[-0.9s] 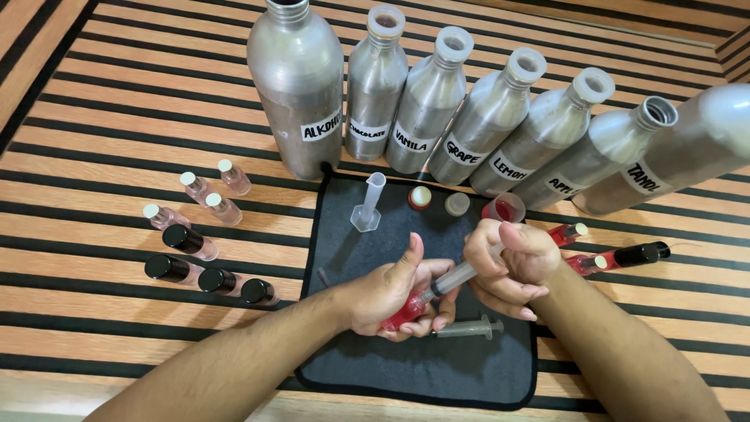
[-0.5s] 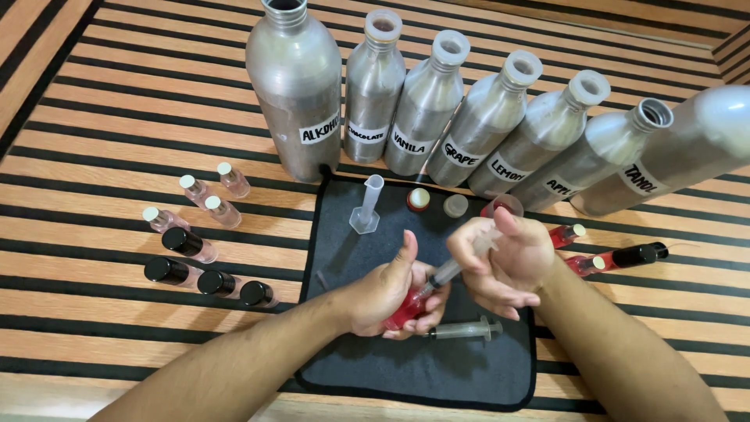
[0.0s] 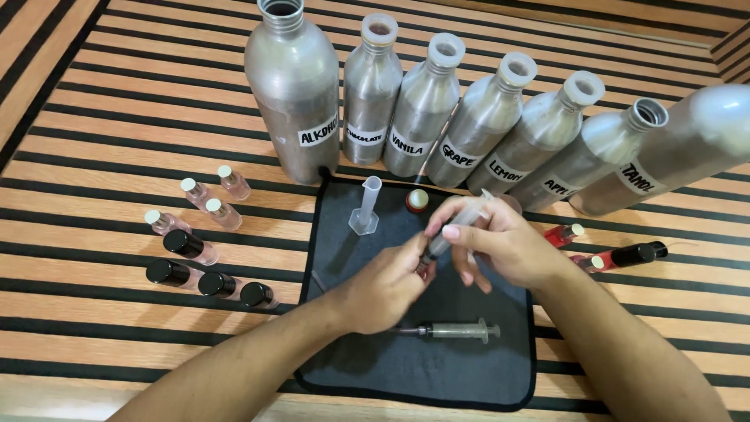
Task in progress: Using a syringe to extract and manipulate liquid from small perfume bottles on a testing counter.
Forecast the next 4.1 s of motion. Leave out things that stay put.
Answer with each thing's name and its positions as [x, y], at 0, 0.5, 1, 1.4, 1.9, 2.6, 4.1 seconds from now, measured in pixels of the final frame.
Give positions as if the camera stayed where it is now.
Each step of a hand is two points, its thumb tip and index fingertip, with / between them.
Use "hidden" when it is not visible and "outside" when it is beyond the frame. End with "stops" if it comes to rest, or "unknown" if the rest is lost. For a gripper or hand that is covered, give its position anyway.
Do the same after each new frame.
syringe with green needle hub: [455, 227] [468, 229] [549, 189] [562, 186] [545, 190] [524, 202] [496, 210]
small open bottle of red perfume: [422, 267] [412, 254] [415, 261] stops
clear needle cap: hidden hidden hidden hidden [415, 292] [433, 254] [427, 239]
left hand: [417, 276]/[442, 260] [430, 268]/[417, 246] [453, 287]/[427, 224] [380, 314]/[379, 305] [388, 295]/[401, 290] [429, 253]/[445, 256] [426, 245]/[429, 233]
right hand: [446, 230]/[429, 230] [442, 234]/[435, 231] [550, 166]/[534, 183] [572, 159]/[553, 180] [556, 166]/[537, 182] [535, 181]/[509, 203] [498, 202]/[473, 197]

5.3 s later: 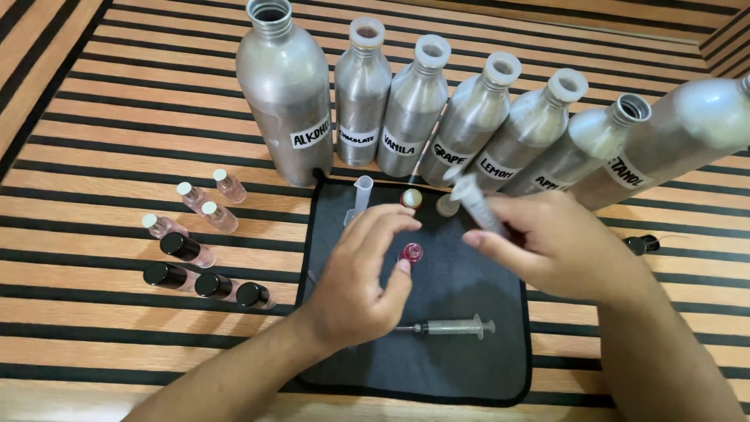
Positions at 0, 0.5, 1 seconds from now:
syringe with green needle hub: [479, 209] [434, 249] [441, 257]
left hand: [401, 263]/[416, 227] [419, 269]/[413, 236] [417, 269]/[412, 251]
right hand: [469, 240]/[507, 251] [440, 272]/[468, 263] [574, 239]/[554, 229]

